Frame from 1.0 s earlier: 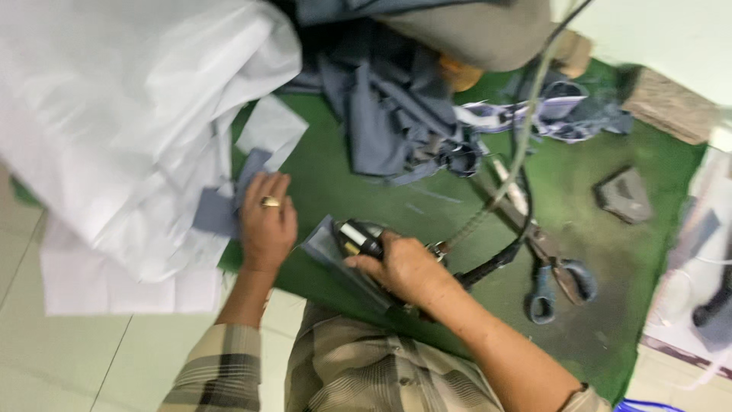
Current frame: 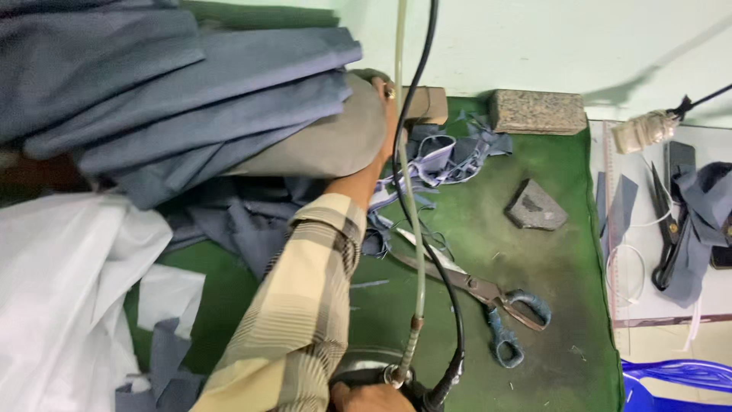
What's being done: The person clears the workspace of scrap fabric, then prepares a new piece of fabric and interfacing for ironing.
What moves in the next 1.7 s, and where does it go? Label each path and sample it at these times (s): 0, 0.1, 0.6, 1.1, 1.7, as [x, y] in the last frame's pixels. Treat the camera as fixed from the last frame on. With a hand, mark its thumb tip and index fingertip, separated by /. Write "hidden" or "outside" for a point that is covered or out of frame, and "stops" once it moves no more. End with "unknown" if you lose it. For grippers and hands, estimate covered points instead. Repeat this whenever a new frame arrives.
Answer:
steam iron with black handle: [373, 382] [373, 383] [359, 378] [338, 379] [357, 405]
brown wooden block: [421, 105] [424, 117] [435, 206] [187, 356] [269, 370]
left hand: [388, 92]/[380, 75] [399, 130]/[388, 101] [421, 222]/[423, 196] [191, 370]/[186, 337] [244, 390]/[258, 337]
right hand: outside outside/[343, 410] outside/[360, 402] outside/[343, 395] outside

